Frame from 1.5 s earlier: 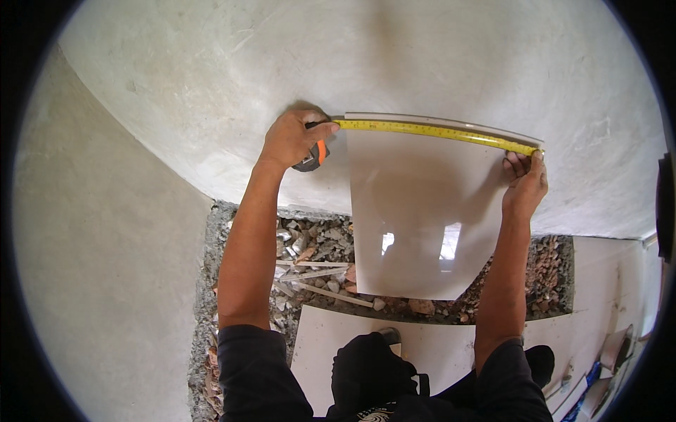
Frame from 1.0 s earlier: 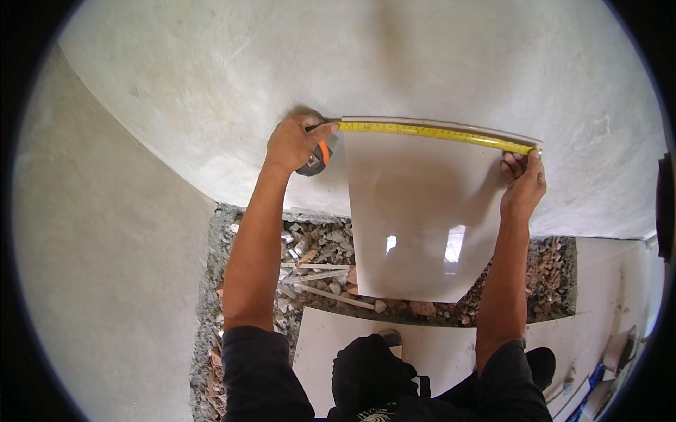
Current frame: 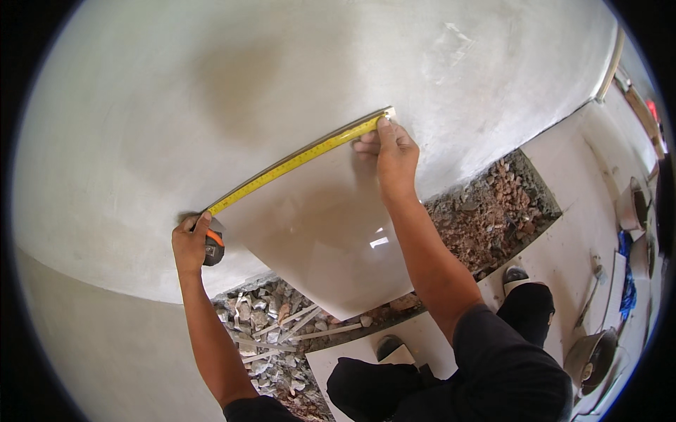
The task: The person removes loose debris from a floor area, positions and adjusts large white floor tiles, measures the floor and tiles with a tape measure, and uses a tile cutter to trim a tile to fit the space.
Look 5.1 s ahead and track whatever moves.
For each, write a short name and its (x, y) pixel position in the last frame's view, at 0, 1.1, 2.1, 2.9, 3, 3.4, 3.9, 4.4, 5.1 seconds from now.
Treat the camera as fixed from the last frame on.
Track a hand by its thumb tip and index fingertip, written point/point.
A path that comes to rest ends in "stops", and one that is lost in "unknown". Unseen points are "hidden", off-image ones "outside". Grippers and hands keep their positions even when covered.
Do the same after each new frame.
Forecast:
black and orange tape measure: (211, 246) (208, 248) (207, 249) (215, 239) (218, 240) (223, 235) (231, 232) stops
right hand: (384, 120)/(372, 132) (392, 115)/(383, 123) (392, 117)/(381, 124) (388, 120)/(373, 130) stops

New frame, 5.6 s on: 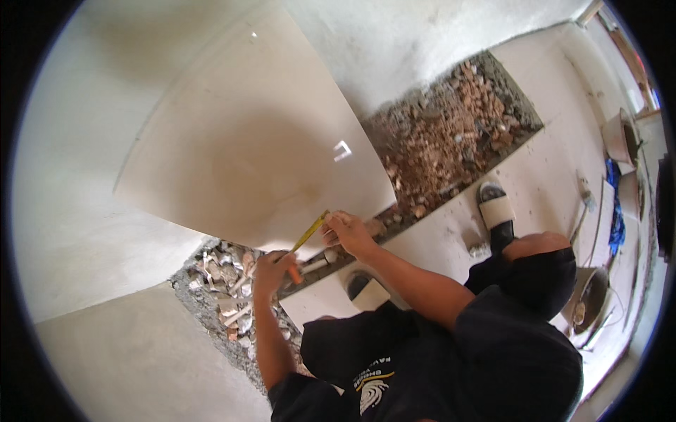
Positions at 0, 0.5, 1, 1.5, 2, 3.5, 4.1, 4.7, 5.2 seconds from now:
large glossy white floor tile: (254, 142) (254, 142) (254, 158) (249, 154) (272, 173) hidden hidden hidden hidden
black and orange tape measure: (288, 273) (334, 308) (345, 320) (345, 320) (345, 320) hidden hidden hidden hidden
left hand: (290, 256)/(290, 263) (333, 289)/(330, 296) (297, 279)/(280, 281) (217, 226)/(216, 223) (183, 254)/(176, 248) unknown
right hand: (329, 214)/(327, 227) (387, 205)/(397, 209) (321, 45)/(310, 57) (297, 80)/(309, 65) outside/(530, 4) unknown

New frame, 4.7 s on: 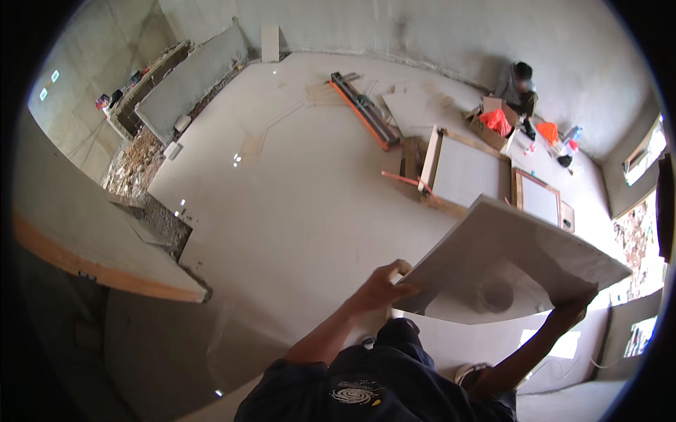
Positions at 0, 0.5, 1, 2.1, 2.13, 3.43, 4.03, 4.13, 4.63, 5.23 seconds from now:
large glossy white floor tile: (502, 269) (297, 47) (276, 52) (320, 107) (321, 108) (328, 118) (334, 120) (333, 119) (335, 116) (338, 103)
tile cutter's black sliding handle: (368, 107) (368, 107) (368, 107) (368, 107) (368, 107) (378, 125) stops
left hand: (411, 289)/(410, 274) (302, 136)/(298, 134) (237, 70)/(240, 77) (298, 110)/(300, 116) (300, 111)/(302, 116) (307, 110)/(306, 119) (314, 114)/(313, 123) (315, 115)/(314, 124) (315, 114)/(318, 121) (318, 111)/(319, 119)
right hand: (585, 290)/(581, 279) outside/(400, 2) (315, 49)/(323, 58) (342, 108)/(346, 113) (343, 109)/(347, 114) (386, 126)/(391, 126) (386, 108)/(388, 112) (381, 105)/(383, 110) (365, 101)/(367, 105) (359, 90)/(360, 100)

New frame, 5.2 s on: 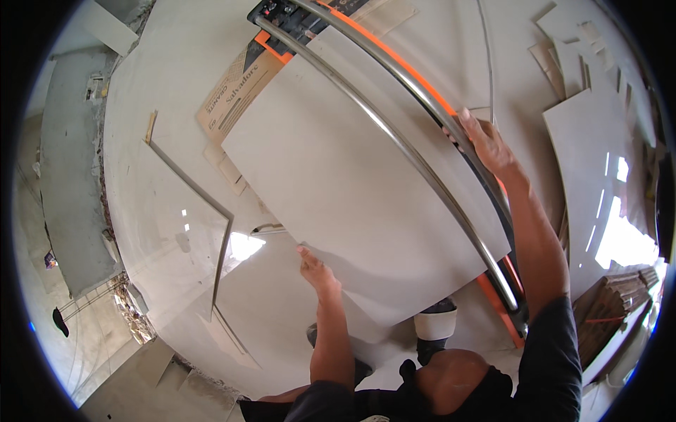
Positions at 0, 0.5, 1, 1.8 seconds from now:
large glossy white floor tile: (359, 179) (347, 174) (347, 175) (376, 204)
left hand: (299, 247)/(313, 243) (285, 243)/(300, 239) (286, 242)/(301, 238) (302, 246)/(305, 243)
right hand: (463, 109)/(456, 133) (435, 76)/(430, 103) (428, 80)/(429, 101) (499, 270)/(508, 252)

